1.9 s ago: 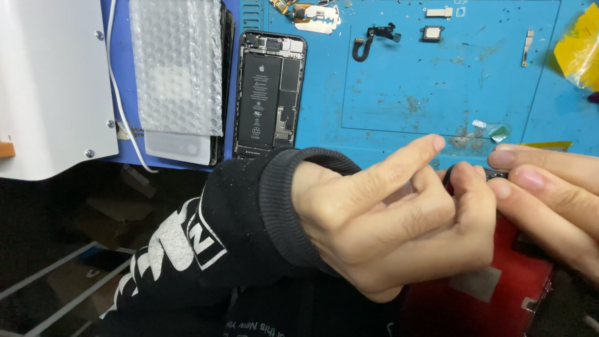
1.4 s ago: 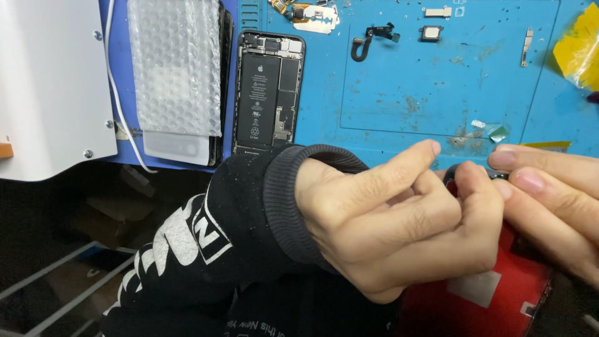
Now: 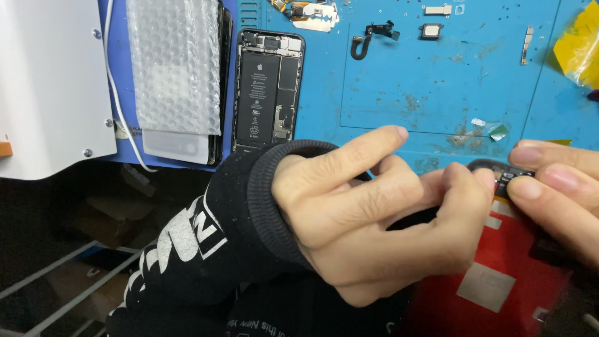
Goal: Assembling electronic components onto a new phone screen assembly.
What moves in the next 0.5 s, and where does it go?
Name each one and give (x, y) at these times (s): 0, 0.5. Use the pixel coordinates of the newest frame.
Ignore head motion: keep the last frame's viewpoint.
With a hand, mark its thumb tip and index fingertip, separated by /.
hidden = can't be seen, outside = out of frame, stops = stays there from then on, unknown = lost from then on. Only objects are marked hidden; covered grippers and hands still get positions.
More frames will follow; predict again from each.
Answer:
left hand: (391, 188)/(445, 184) (395, 176)/(456, 175)

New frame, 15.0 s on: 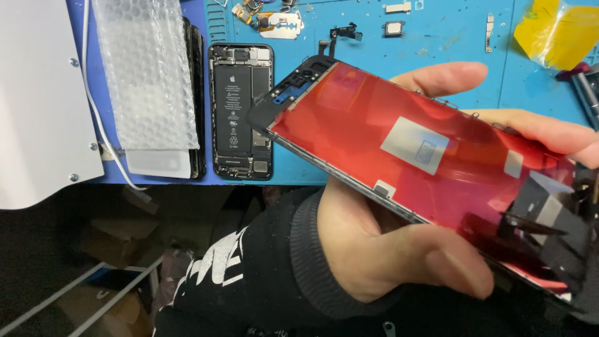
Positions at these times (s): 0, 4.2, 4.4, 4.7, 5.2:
red-backed phone screen assembly: (432, 161) (413, 91) (407, 95) (403, 90) (398, 86)
left hand: (443, 256)/(444, 123) (419, 171)/(440, 129) (445, 170)/(451, 122) (456, 168)/(447, 106) (446, 181)/(434, 115)

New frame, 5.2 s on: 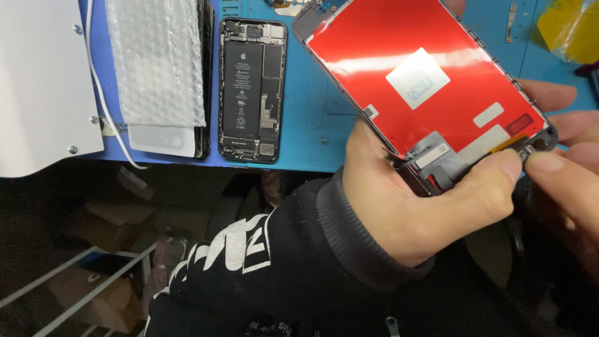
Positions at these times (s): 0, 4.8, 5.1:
red-backed phone screen assembly: (427, 86) hidden (436, 61)

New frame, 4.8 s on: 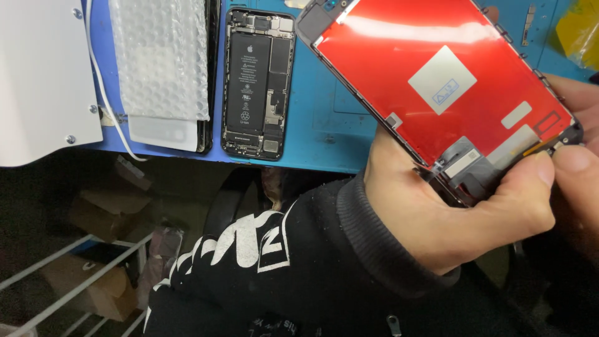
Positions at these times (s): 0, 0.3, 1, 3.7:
red-backed phone screen assembly: hidden (440, 54) (380, 95) (451, 76)

